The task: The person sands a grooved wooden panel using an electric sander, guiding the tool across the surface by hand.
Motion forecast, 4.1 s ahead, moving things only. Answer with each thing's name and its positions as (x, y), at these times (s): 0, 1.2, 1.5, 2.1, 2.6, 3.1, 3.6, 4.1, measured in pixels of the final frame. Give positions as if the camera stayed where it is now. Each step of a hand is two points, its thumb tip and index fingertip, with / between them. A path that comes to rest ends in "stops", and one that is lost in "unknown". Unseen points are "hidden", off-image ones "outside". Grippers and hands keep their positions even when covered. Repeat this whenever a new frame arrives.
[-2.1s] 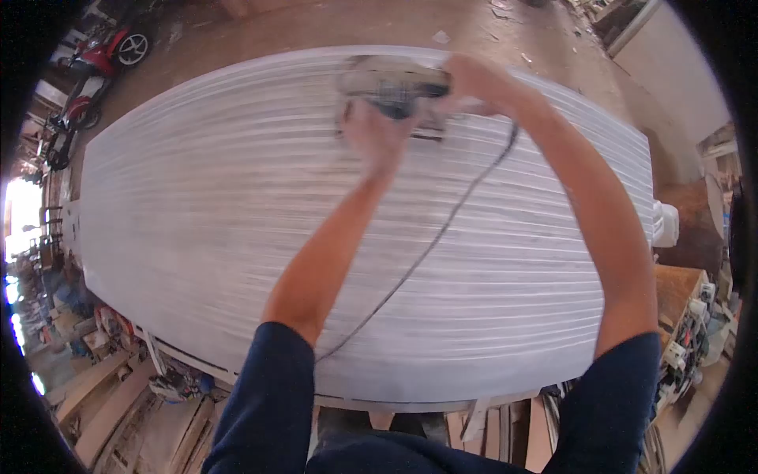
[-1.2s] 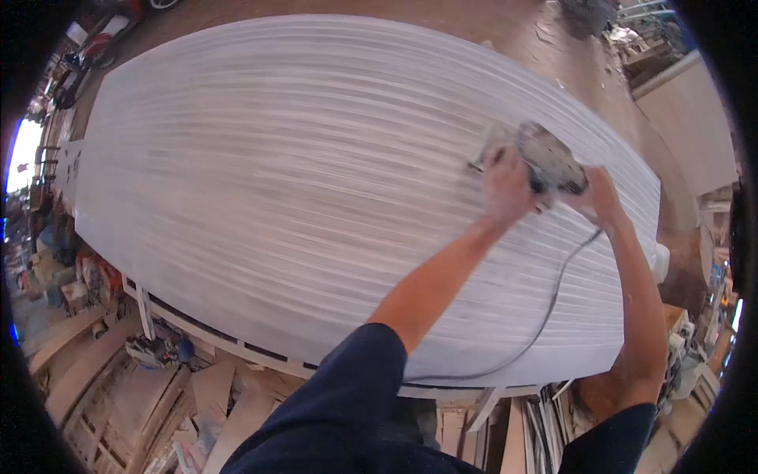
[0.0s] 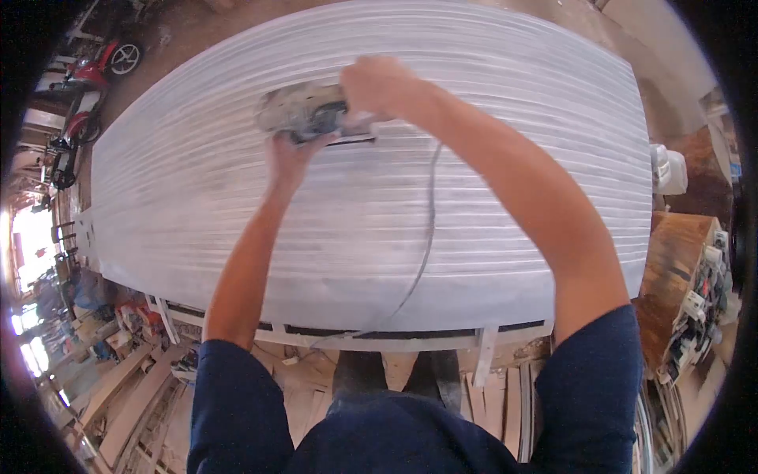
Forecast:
dusty corded electric sander: (310, 114) (389, 76) (256, 116) (237, 173) (508, 135) (579, 182) (366, 171) (183, 195)
left hand: (336, 134)/(313, 114) (398, 109)/(369, 65) (264, 143)/(243, 106) (254, 191)/(245, 171) (505, 166)/(501, 120) (580, 213)/(563, 161) (385, 195)/(342, 158) (191, 202)/(178, 190)
right hand: (353, 120)/(363, 103) (428, 87)/(439, 67) (294, 116)/(306, 96) (269, 176)/(274, 164) (546, 158)/(557, 145) (601, 210)/(603, 197) (409, 184)/(417, 161) (188, 197)/(193, 170)

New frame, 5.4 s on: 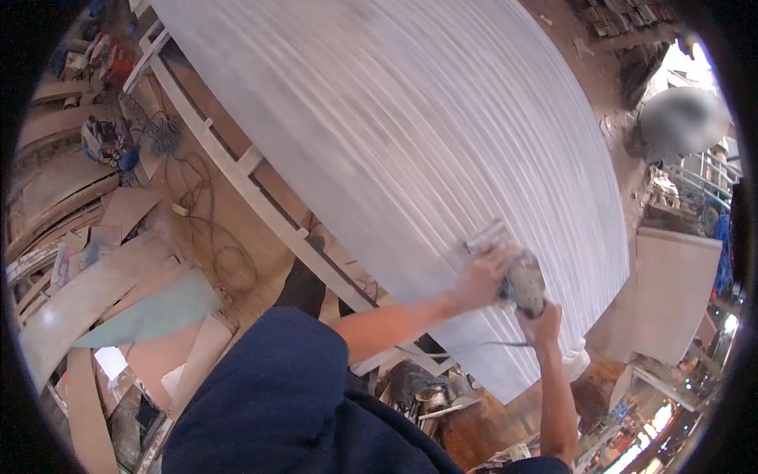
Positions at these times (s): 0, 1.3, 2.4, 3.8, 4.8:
dusty corded electric sander: (518, 273) (411, 100) (398, 125) (518, 341) (311, 72)
left hand: (505, 301)/(516, 253) (417, 135)/(413, 86) (398, 154)/(388, 102) (506, 355)/(516, 322) (318, 63)/(307, 29)
right hand: (518, 309)/(528, 301) (422, 147)/(456, 149) (398, 159)/(432, 164) (519, 365)/(526, 358) (318, 63)/(342, 59)

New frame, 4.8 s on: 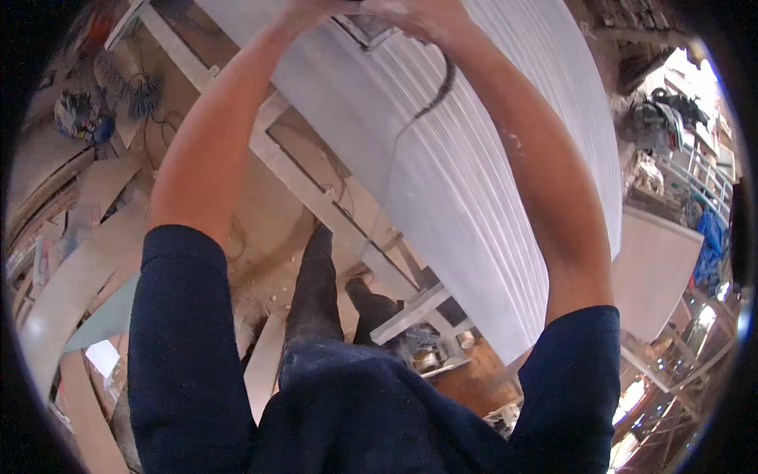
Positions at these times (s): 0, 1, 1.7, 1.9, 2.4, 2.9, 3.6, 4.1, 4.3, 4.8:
dusty corded electric sander: (365, 17) (535, 323) (520, 290) (505, 242) (534, 284) (544, 341) (549, 205) (556, 261) (555, 307) (569, 322)
left hand: (372, 9)/outside (340, 342)/(334, 339) (355, 369)/(347, 367) (397, 378)/(400, 370) (532, 287)/(538, 272) (539, 348)/(548, 336) (538, 209)/(547, 179) (541, 256)/(549, 240) (553, 307)/(556, 296) (569, 325)/(570, 316)
right hand: (385, 8)/(409, 10) (536, 345)/(542, 338) (522, 319)/(530, 312) (512, 273)/(523, 267) (539, 301)/(539, 292) (543, 363)/(547, 354) (551, 246)/(548, 238) (562, 296)/(561, 285) (560, 327)/(560, 314) (573, 341)/(573, 332)

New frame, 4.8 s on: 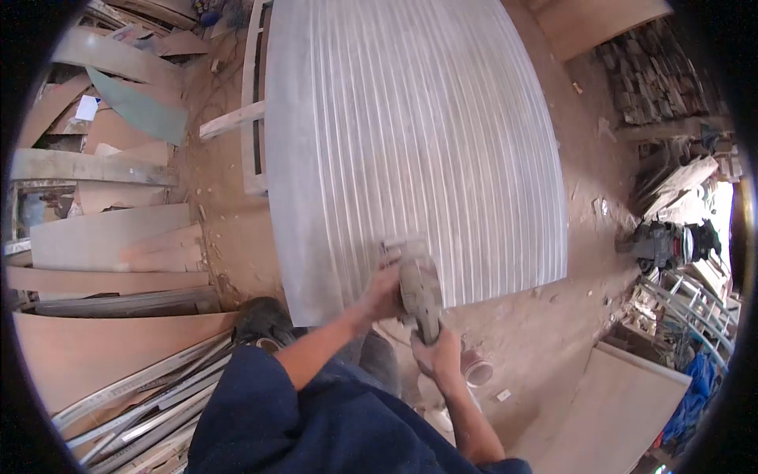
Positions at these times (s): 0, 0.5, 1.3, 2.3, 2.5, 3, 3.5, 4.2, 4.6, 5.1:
dusty corded electric sander: (417, 287) (397, 65) (439, 198) (425, 30) outside (456, 107) (484, 275) (447, 76) (428, 0) (501, 122)
left hand: (420, 305)/(424, 280) (402, 90)/(389, 57) (450, 211)/(442, 180) (435, 50)/(416, 23) (419, 14)/outside (465, 130)/(439, 91) (469, 352)/(467, 336) (207, 371)/(199, 358) (292, 25)/(288, 24) (471, 164)/(466, 125)
right hand: (415, 332)/(423, 323) (400, 95)/(414, 107) (449, 245)/(456, 238) (433, 55)/(444, 68) (417, 13)/(425, 26) (471, 146)/(482, 159) (490, 316)/(497, 317) (445, 102)/(456, 117) (426, 5)/(430, 15) (505, 157)/(516, 177)

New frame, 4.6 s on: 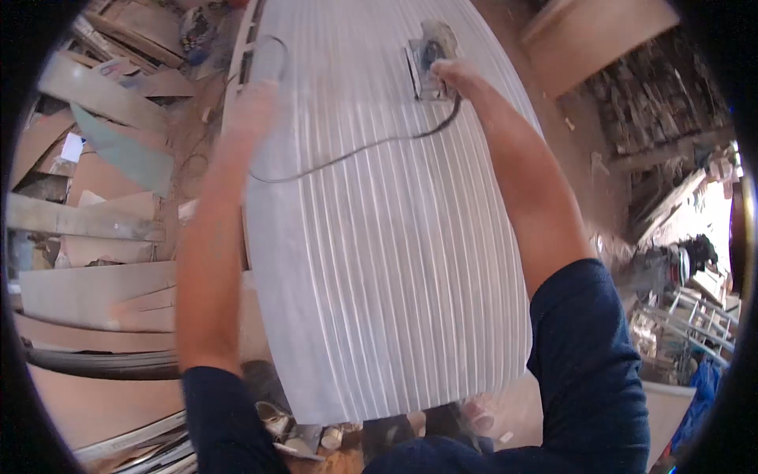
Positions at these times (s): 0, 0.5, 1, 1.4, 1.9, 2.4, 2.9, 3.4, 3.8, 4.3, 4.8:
dusty corded electric sander: (431, 59) (515, 223) (551, 361) (520, 243) (499, 65) (548, 208) (566, 352) (549, 176) (502, 50) (554, 185) (583, 344)
left hand: (269, 98)/(266, 94) (479, 272)/(476, 231) (539, 384)/(547, 353) (519, 260)/(517, 223) (500, 83)/(486, 53) (541, 225)/(538, 187) (567, 358)/(570, 339) (545, 195)/(537, 155) (506, 62)/(490, 36) (544, 203)/(543, 171) (577, 347)/(585, 326)
right hand: (428, 66)/(433, 77) (516, 261)/(525, 278) (548, 394)/(549, 392) (527, 284)/(532, 290) (506, 83)/(511, 97) (561, 251)/(562, 255) (567, 386)/(566, 384) (565, 214)/(563, 217) (508, 62)/(507, 68) (567, 224)/(566, 231) (586, 373)/(585, 367)

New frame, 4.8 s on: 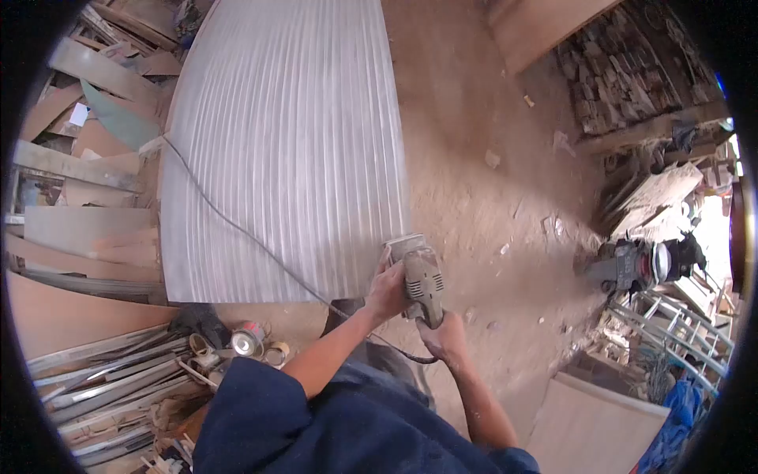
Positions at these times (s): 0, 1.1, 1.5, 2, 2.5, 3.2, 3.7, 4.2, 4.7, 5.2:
dusty corded electric sander: (418, 278) (381, 29) (384, 69) (412, 263) (402, 160) (376, 19) (378, 70) (382, 141) (361, 9) outside
left hand: (418, 285)/(418, 254) (383, 11)/outside (387, 86)/(377, 58) (410, 273)/(407, 241) (301, 215)/(276, 200) (297, 175)/(268, 172) (303, 152)/(276, 147) (298, 163)/(281, 159) (293, 95)/(280, 85) (302, 18)/(293, 11)
right hand: (418, 316)/(426, 313) (377, 12)/(381, 19) (388, 91)/(394, 104) (401, 297)/(425, 281) (393, 169)/(424, 125) (365, 13)/outside (374, 77)/(388, 40) (394, 170)/(386, 119) (363, 19)/outside outside

